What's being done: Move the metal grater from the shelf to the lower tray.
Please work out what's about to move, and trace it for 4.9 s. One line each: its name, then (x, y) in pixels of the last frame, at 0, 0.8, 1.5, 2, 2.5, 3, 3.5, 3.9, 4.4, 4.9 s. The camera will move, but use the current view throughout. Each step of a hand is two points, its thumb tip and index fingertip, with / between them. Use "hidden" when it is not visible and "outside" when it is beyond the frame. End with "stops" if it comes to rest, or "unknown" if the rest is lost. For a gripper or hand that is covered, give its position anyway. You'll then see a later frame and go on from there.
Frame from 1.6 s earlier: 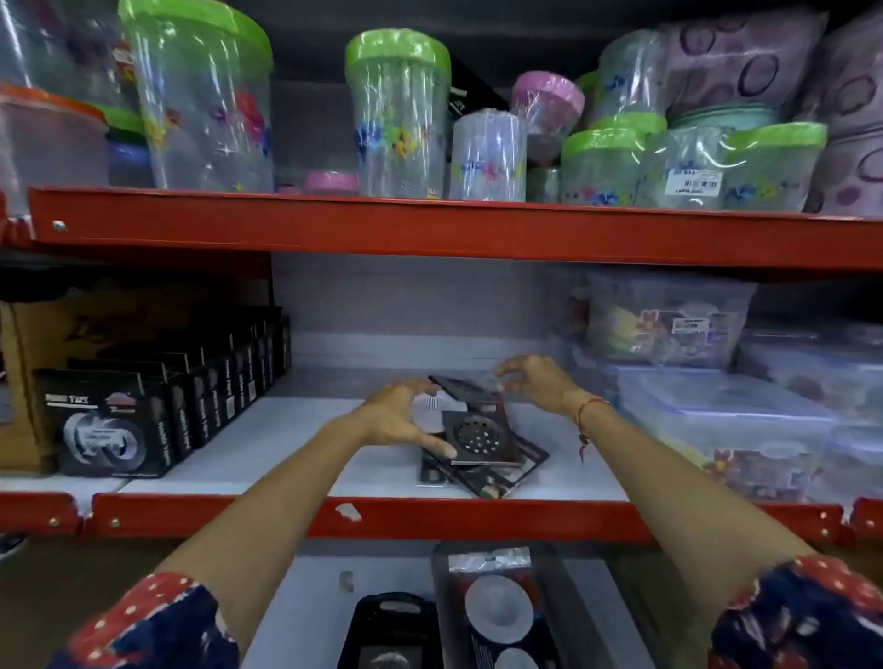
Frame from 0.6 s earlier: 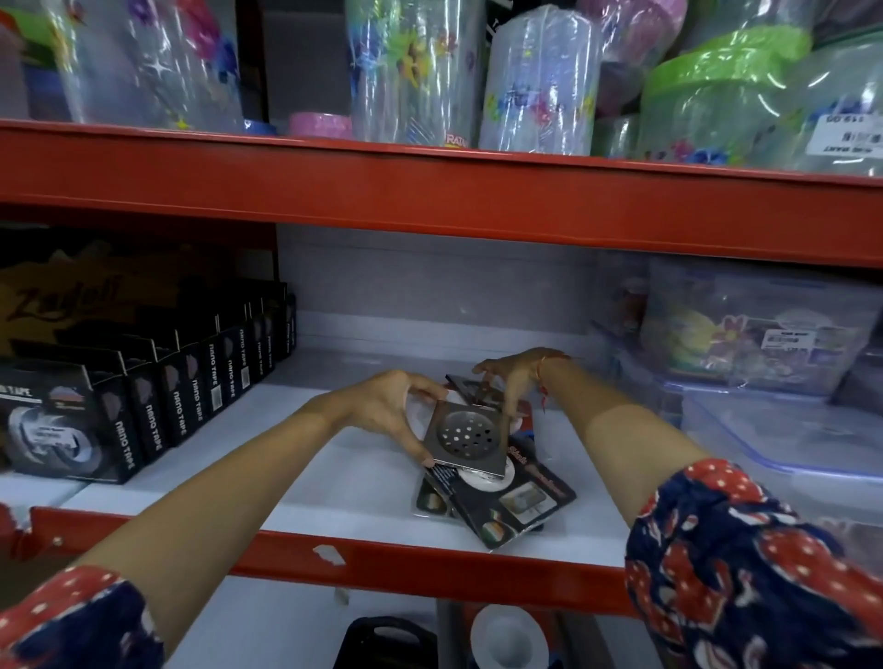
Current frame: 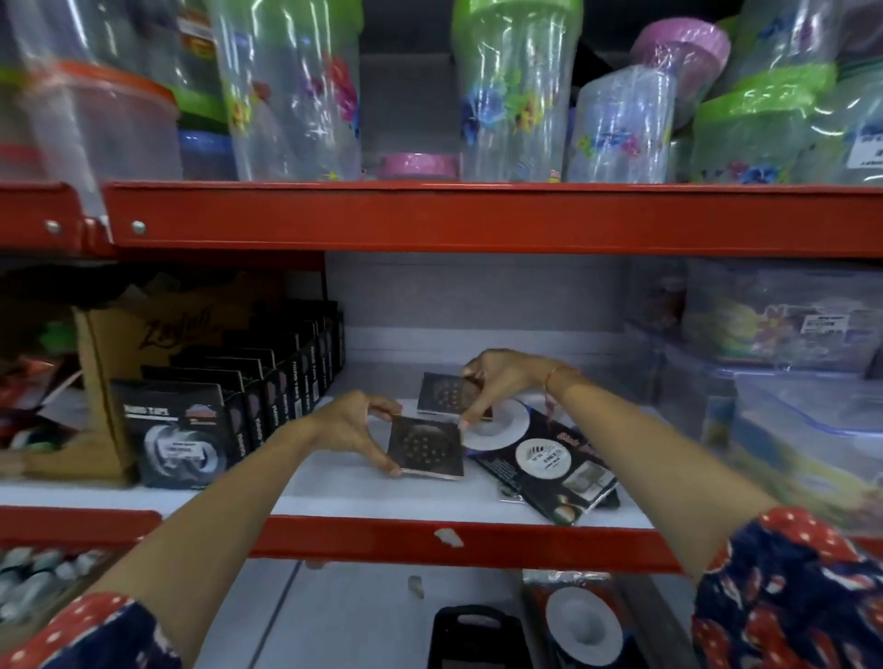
square perforated metal grater: (426, 447) hidden hidden hidden hidden hidden hidden hidden (418, 500) (418, 500)
square perforated metal grater: (451, 395) (383, 466) (427, 475) (427, 475) (427, 475) (427, 475) (427, 475) (405, 471) (432, 467) (456, 634)
packaged white sink filter: (538, 454) (538, 454) (538, 450) (549, 440) (584, 446) stops
left hand: (399, 478)/(398, 417) (370, 505)/(376, 425) (495, 374)/(480, 411) (529, 380)/(535, 415) (547, 387)/(542, 415) (425, 465)/(411, 424) (375, 474)/(356, 449) (358, 491)/(358, 476) (357, 496)/(356, 489) (361, 494)/(356, 488)
right hand: (458, 429)/(477, 404) (399, 498)/(416, 463) (573, 418)/(575, 421) (593, 435)/(604, 430) (629, 430)/(635, 437) (523, 460)/(519, 437) (444, 480)/(449, 452) (399, 501)/(415, 442) (431, 496)/(447, 435) outside/(460, 531)

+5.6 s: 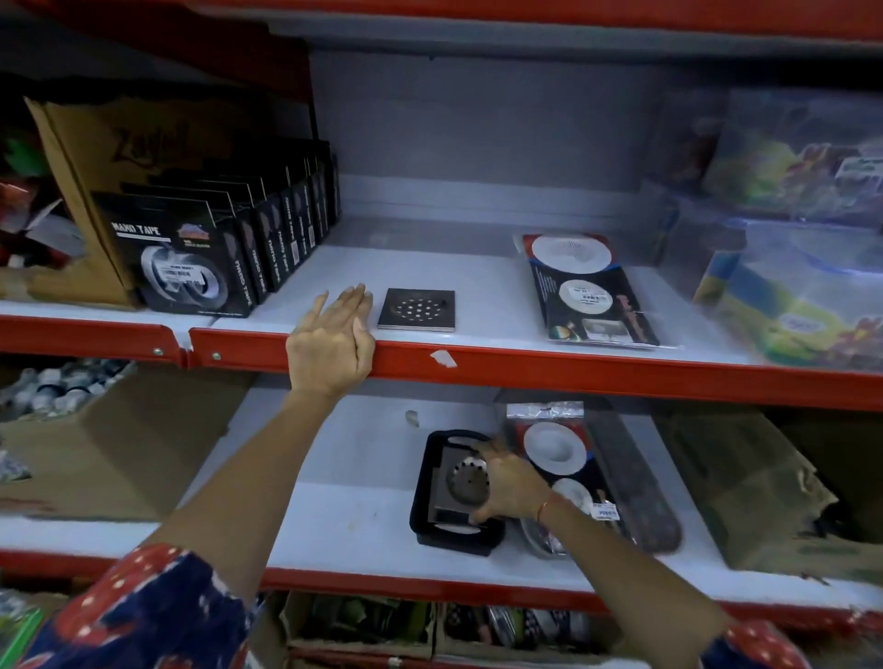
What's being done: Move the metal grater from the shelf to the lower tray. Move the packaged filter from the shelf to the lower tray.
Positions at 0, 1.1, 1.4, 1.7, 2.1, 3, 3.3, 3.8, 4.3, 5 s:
square perforated metal grater: (418, 309) (418, 309) (418, 309) (418, 304) (428, 293) (456, 455) (450, 476) (452, 485) (461, 491) (461, 491)
square perforated metal grater: (465, 481) (459, 507) (459, 507) (459, 507) (459, 507) (459, 507) hidden hidden hidden hidden
left hand: (354, 313)/(363, 296) (354, 313)/(360, 295) (352, 314)/(360, 296) (352, 316)/(362, 293) (352, 313)/(363, 295) (354, 318)/(359, 313) (355, 316)/(365, 302) (352, 313)/(367, 296) (357, 315)/(364, 308) (493, 275)/(505, 277)
right hand: (469, 523)/(474, 450) (437, 403)/(428, 389) (431, 307)/(427, 297) (417, 331)/(423, 273) (420, 317)/(436, 264) (451, 493)/(452, 408) (450, 510)/(447, 438) (453, 522)/(452, 453) (447, 466)/(441, 427) (613, 271)/(607, 270)

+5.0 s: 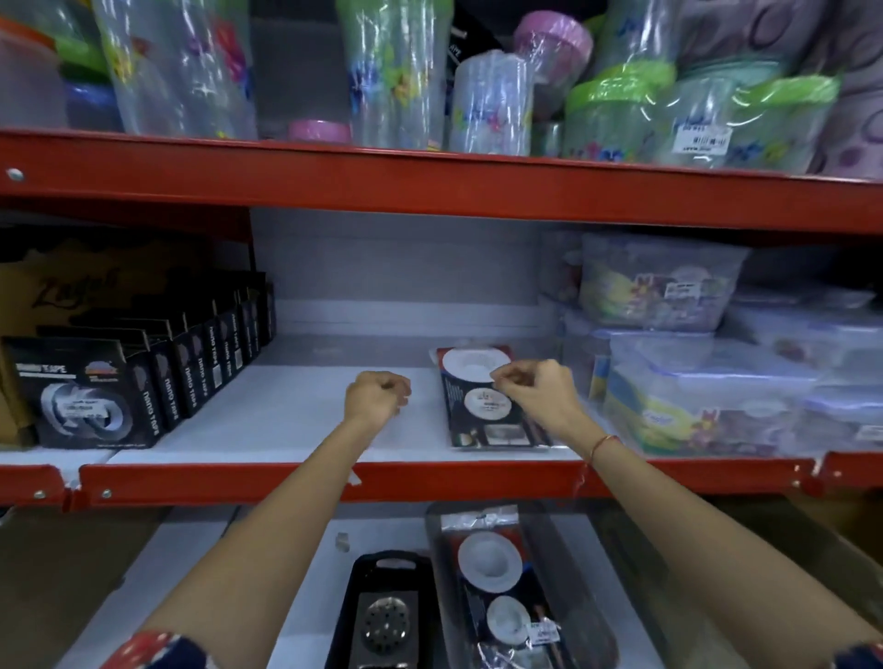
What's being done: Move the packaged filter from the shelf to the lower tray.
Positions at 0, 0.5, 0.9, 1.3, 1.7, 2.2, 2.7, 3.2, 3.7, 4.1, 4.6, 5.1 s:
packaged white sink filter: (486, 397) (488, 395) (503, 403) (530, 526) (554, 652) outside (521, 645) (513, 665) stops
packaged white sink filter: hidden hidden hidden (498, 407) (498, 407) (498, 407) (498, 407) (498, 407) (498, 407) (496, 399) (510, 415) (566, 613)
left hand: (399, 390)/(410, 392) (445, 385)/(445, 383) (452, 385)/(452, 382) (463, 508)/(464, 498) (482, 646)/(482, 633) outside/(472, 663) (469, 636)/(469, 636) (494, 559)/(498, 548) (444, 395)/(443, 392) (451, 401)/(447, 397) (456, 414)/(453, 399) (484, 603)/(484, 566)
right hand: (499, 382)/(495, 381) (528, 388)/(530, 384) (551, 397)/(548, 386) (593, 512)/(577, 484) (620, 638)/(611, 611) (599, 668)/(590, 645) (587, 632)/(575, 640) (536, 547)/(523, 528) (550, 401)/(545, 398) (541, 397)/(544, 389) (556, 407)/(553, 393) (624, 582)/(628, 570)

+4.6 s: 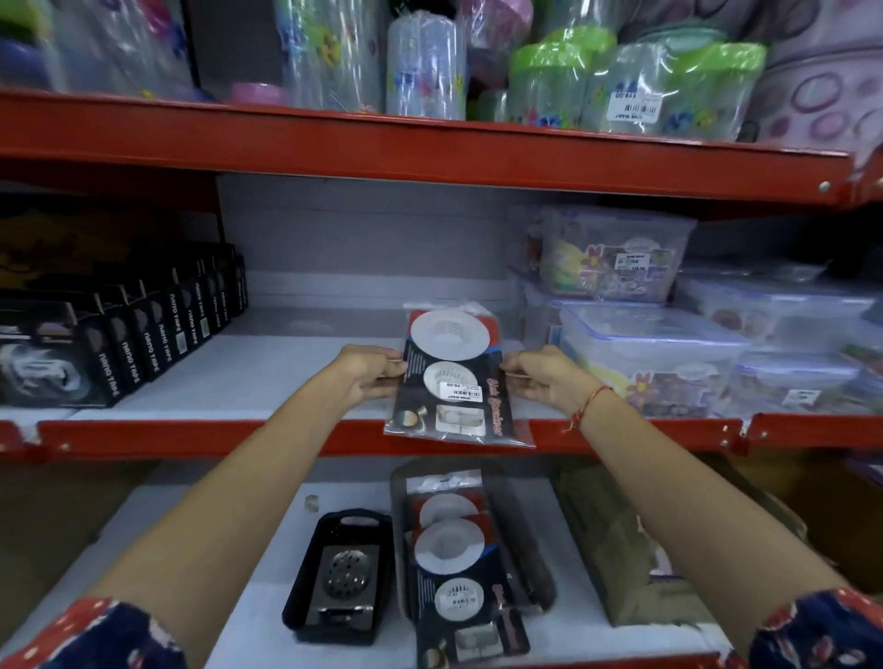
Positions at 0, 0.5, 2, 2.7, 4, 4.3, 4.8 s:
packaged white sink filter: (459, 586) (459, 586) (459, 586) (459, 586) (459, 586) (439, 592) (466, 649)
packaged white sink filter: (453, 375) (475, 543) (481, 544) (477, 546) (477, 549) (486, 556) (467, 565)
left hand: (404, 375)/(403, 363) (408, 538)/(412, 507) (430, 571)/(433, 548) (316, 603)/(322, 570) (377, 523)/(381, 513) (422, 520)/(422, 538) (435, 532)/(434, 545)
right hand: (501, 370)/(501, 358) (538, 520)/(540, 508) (529, 540)/(521, 533) (369, 557)/(367, 541) (408, 521)/(413, 498) (492, 521)/(504, 514) (487, 557)/(493, 542)

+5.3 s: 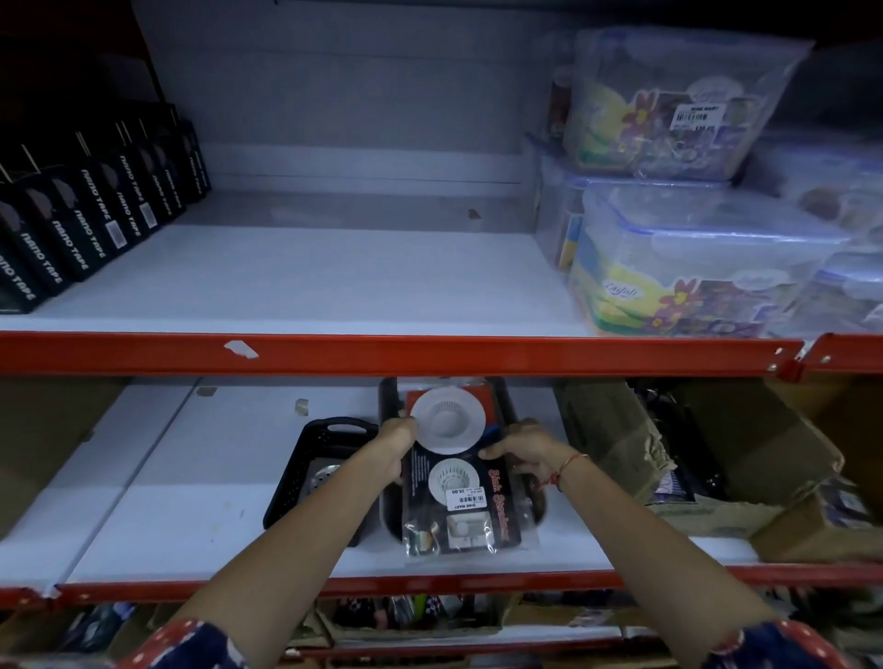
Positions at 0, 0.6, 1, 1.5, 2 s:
square perforated metal grater: (324, 479) (324, 479) (324, 479) (330, 517) (319, 548)
packaged white sink filter: (455, 470) (456, 455) (452, 455) (450, 480) (453, 501)
small black plastic tray: (322, 477) (322, 477) (322, 477) (331, 506) (321, 526)
grey translucent plastic tray: (459, 462) (459, 462) (459, 462) (457, 479) (460, 497)
left hand: (415, 424)/(421, 431) (425, 426)/(425, 432) (348, 489)/(351, 494) (309, 576)/(356, 540) (347, 586)/(361, 552)
right hand: (481, 462)/(486, 445) (479, 444)/(489, 417) (436, 499)/(436, 503) (423, 572)/(420, 556) (426, 586)/(424, 558)

